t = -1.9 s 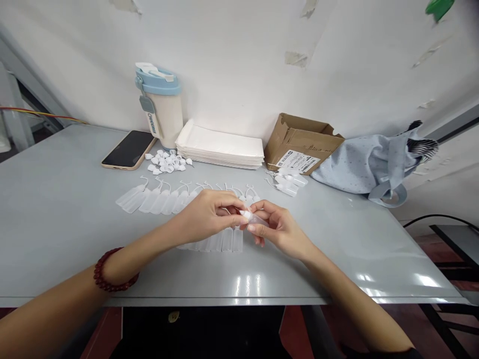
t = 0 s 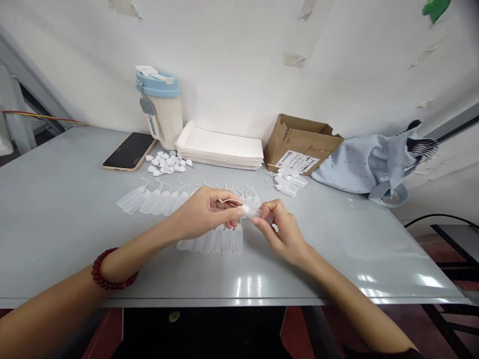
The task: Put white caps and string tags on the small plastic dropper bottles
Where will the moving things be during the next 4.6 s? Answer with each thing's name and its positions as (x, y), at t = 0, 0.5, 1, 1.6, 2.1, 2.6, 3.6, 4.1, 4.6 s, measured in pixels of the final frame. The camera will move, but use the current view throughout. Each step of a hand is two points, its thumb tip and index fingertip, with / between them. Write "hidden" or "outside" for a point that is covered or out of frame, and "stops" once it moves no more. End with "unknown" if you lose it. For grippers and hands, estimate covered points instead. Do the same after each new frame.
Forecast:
small translucent dropper bottle with white cap: (252, 212) (251, 218) (266, 203) (294, 181) hidden hidden hidden hidden hidden
small translucent dropper bottle: (257, 203) (257, 203) (257, 203) (257, 203) (257, 203) (257, 203) (263, 206) (267, 203) (253, 214)
small white cap: hidden hidden hidden hidden hidden hidden hidden (227, 186) (241, 198)
left hand: (247, 214)/(245, 214) (247, 220)/(243, 230) (240, 205)/(241, 211) (192, 162)/(191, 167) (177, 165)/(176, 161) (181, 171)/(181, 168) (186, 165)/(185, 164) (231, 190)/(231, 186) (246, 203)/(248, 196)
right hand: (252, 219)/(263, 220) (253, 222)/(265, 224) (268, 198)/(276, 204) (298, 180)/(292, 180) (284, 187)/(275, 188) (265, 199)/(261, 194) (258, 217)/(256, 196) (258, 209)/(256, 194) (247, 224)/(246, 206)

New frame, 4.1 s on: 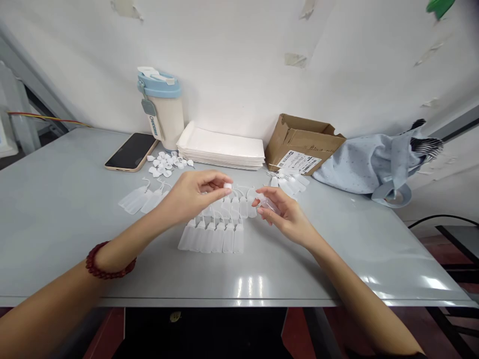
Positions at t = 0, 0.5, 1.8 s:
small translucent dropper bottle: (267, 203) (254, 215) (257, 217)
small white cap: (228, 186) (241, 199) (247, 207)
left hand: (231, 190)/(232, 186) (247, 203)/(248, 196) (251, 207)/(251, 205)
right hand: (259, 209)/(257, 195) (247, 225)/(246, 207) (251, 225)/(252, 214)

